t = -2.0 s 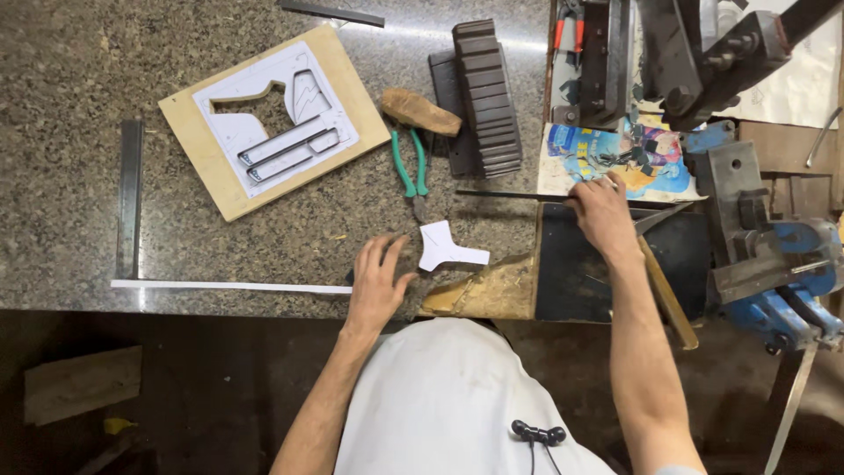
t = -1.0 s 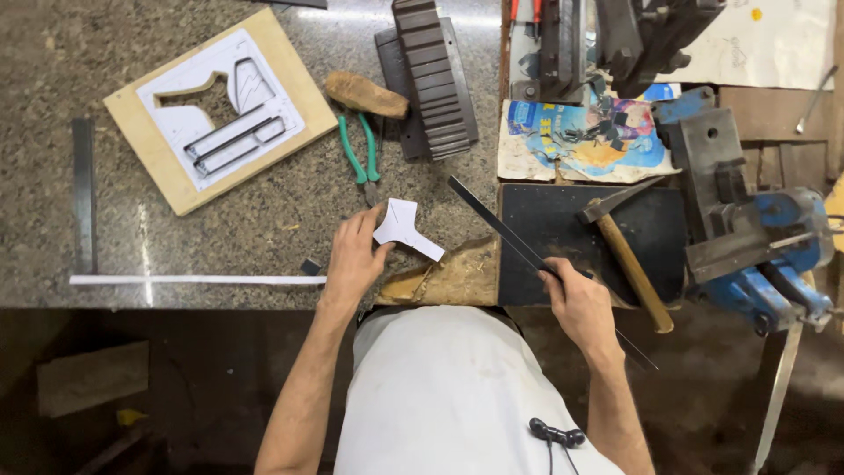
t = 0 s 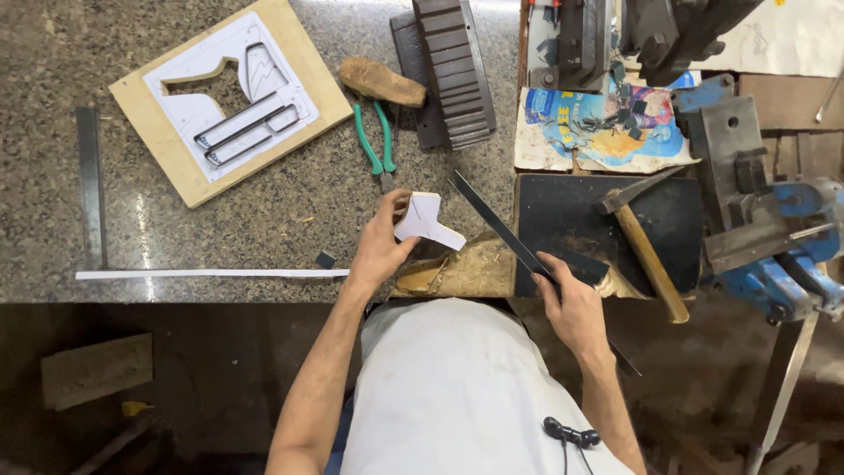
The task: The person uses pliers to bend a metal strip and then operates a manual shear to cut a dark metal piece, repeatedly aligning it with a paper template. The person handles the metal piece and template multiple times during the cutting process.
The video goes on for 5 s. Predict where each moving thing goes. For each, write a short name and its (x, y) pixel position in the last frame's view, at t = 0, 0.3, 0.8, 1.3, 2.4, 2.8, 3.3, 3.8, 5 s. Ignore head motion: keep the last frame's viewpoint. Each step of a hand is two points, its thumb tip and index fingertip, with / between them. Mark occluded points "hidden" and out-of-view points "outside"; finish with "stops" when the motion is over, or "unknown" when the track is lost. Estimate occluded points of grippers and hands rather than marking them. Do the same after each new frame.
white Y-shaped template: (423, 220) (424, 219) (419, 212) (415, 213) (400, 205) (404, 204) (412, 202) (419, 200) (430, 191)
dark metal strip: (542, 269) (537, 269) (527, 261) (523, 260) (516, 254) (507, 252) (495, 245) (491, 241) (494, 238)
left hand: (420, 239)/(407, 192) (420, 233)/(405, 186) (393, 213)/(395, 185) (389, 224)/(383, 183) (388, 212)/(377, 191) (395, 212)/(386, 192) (406, 213)/(399, 195) (411, 211)/(403, 192) (424, 206)/(413, 189)
right hand: (536, 279)/(541, 253) (533, 277)/(538, 252) (524, 272)/(529, 245) (520, 273)/(525, 244) (523, 279)/(524, 249) (513, 276)/(513, 244) (501, 272)/(503, 237) stops

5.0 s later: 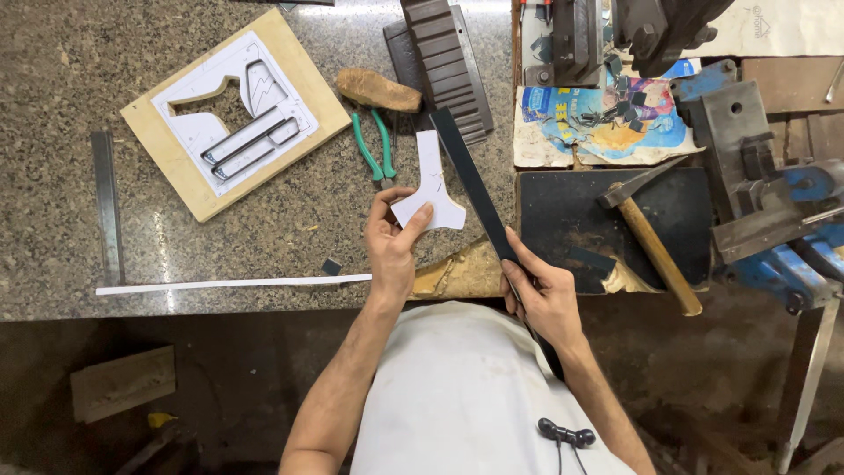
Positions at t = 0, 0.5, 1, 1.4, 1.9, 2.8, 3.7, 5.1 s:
white Y-shaped template: (430, 194) (435, 189) (439, 189) (440, 182) (465, 193) (446, 200) (410, 205) (410, 205)
dark metal strip: (497, 237) (495, 233) (501, 218) (503, 198) (515, 176) (549, 193) (497, 172) outside
left hand: (424, 209)/(412, 193) (430, 208)/(414, 192) (437, 203)/(414, 196) (449, 196)/(408, 163) (469, 196)/(460, 182) (452, 206)/(425, 180) (526, 212)/(538, 186) outside
right hand: (504, 267)/(505, 230) (504, 264)/(505, 226) (506, 251)/(508, 211) (509, 239)/(516, 198) (514, 225)/(529, 181) (558, 235)/(559, 191) (564, 217)/(589, 151) outside

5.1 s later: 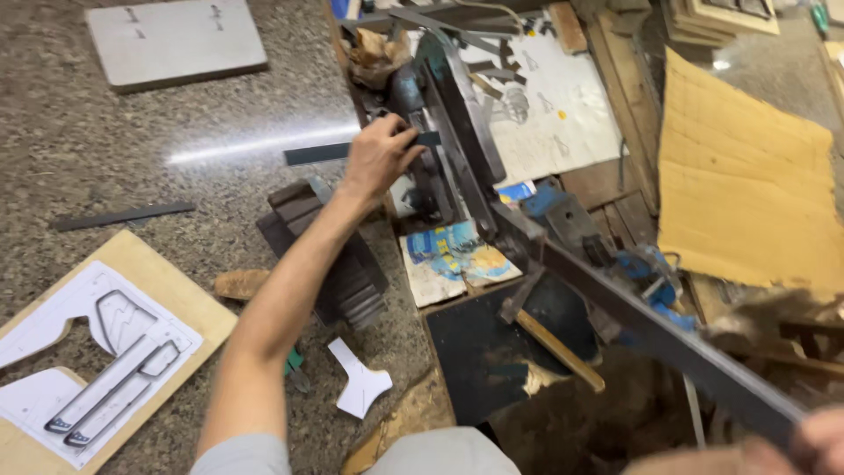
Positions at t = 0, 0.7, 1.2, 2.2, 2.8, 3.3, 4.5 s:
white Y-shaped template: (360, 381) (360, 381) (382, 383) (485, 318) stops
dark metal strip: (359, 149) (333, 459) outside (483, 357) (478, 346) stops
long dark shear lever: (666, 332) (555, 104) (488, 68) stops
left hand: (424, 151)/(416, 134) (319, 418)/(294, 391) (356, 444)/(339, 422) (489, 365)/(485, 344) (473, 355)/(475, 335) (467, 358)/(492, 325) (469, 362)/(499, 330)
right hand: (753, 308)/(834, 244) (454, 364)/(405, 369) (428, 366)/(400, 359) (537, 337)/(531, 329) (530, 326)/(526, 320) stops

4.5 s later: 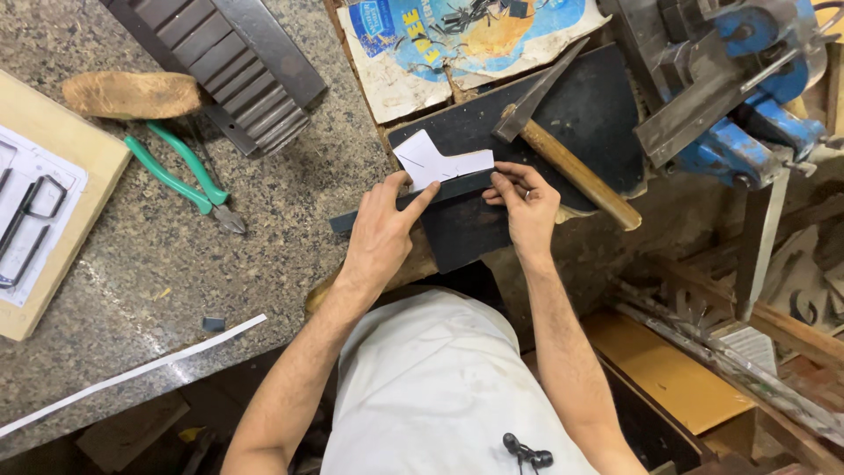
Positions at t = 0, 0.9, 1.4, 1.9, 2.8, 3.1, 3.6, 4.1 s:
dark metal strip: (414, 199) (556, 246) (825, 87) outside outside outside outside outside
steel lever of blue bender: (758, 244) (758, 244) (806, 281) (707, 280) (717, 263) (722, 267) (719, 280) (710, 266)
left hand: (398, 221)/(436, 184) (533, 262)/(601, 247) (733, 122)/(842, 74) (744, 6)/outside (727, 5)/outside outside outside outside
right hand: (496, 176)/(495, 164) (658, 238)/(661, 223) outside (792, 357)/(802, 356) (793, 324)/(801, 325) (789, 328)/(790, 328) (778, 322)/(781, 318) (759, 317)/(762, 314)

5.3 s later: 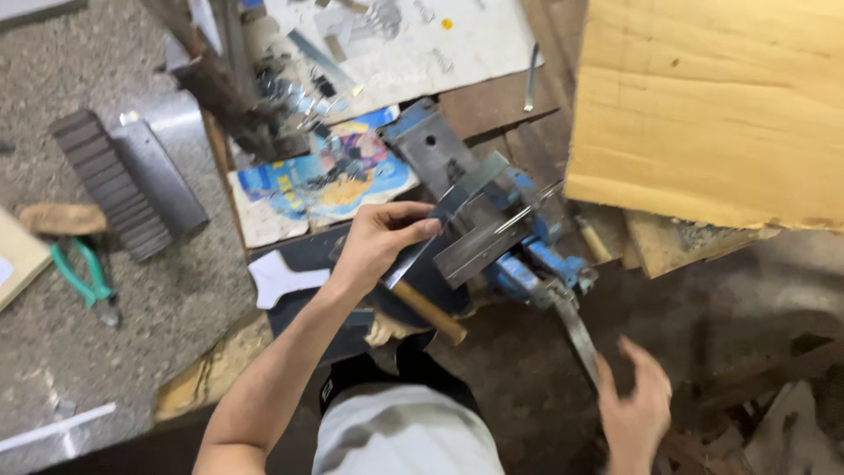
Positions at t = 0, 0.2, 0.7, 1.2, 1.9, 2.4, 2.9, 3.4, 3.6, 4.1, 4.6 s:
dark metal strip: (440, 215) (388, 269) (272, 330) (264, 305) (272, 301) (306, 303) (419, 198) (450, 165) (446, 162) (447, 159) (455, 164)
steel lever of blue bender: (580, 343) (580, 343) (580, 343) (580, 343) (580, 343) (580, 343) (575, 371) (606, 401) (602, 397) (591, 381) (601, 388)
left hand: (434, 225)/(437, 214) (371, 286)/(383, 274) (257, 352)/(252, 346) (255, 318)/(243, 306) (263, 313)/(253, 304) (296, 321)/(301, 297) (398, 217)/(404, 198) (427, 175)/(438, 161) (425, 174)/(435, 161) (417, 173)/(433, 160) (419, 178)/(445, 164)
right hand: (600, 358)/(625, 338) (441, 291)/(456, 258) (293, 318)/(288, 310) (290, 299)/(272, 281) (294, 294)/(285, 278) (325, 292)/(326, 282) (572, 412)/(601, 414) outside (645, 468)/outside (631, 451)/(649, 460) (640, 463)/(657, 473)

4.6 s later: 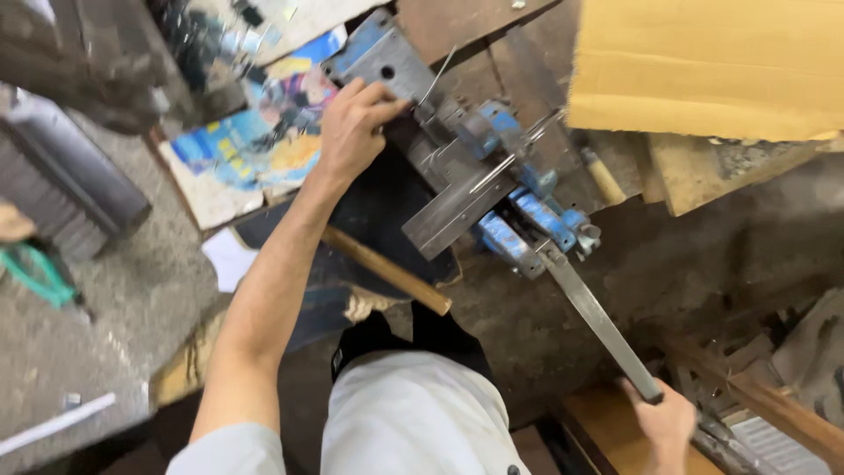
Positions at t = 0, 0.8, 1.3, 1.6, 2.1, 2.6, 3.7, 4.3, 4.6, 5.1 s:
dark metal strip: (418, 104) (408, 117) (404, 109) (354, 167) (261, 312) (235, 292) (241, 286) (247, 283) (241, 281) (239, 282)
steel lever of blue bender: (601, 323) (598, 334) (602, 332) (579, 313) stops
left hand: (376, 128)/(404, 106) (387, 138)/(407, 119) (373, 134)/(385, 114) (354, 197)/(351, 169) (262, 338)/(258, 313) (231, 321)/(222, 318) (234, 294)/(219, 286) stops
right hand: (638, 394)/(655, 401) (627, 392)/(636, 385) (617, 384)/(633, 374) (585, 332)/(613, 312) (280, 303)/(262, 296) (263, 289)/(242, 273) (272, 279)/(246, 254) (286, 273)/(268, 254) (295, 273)/(279, 237) (295, 271)/(271, 241)

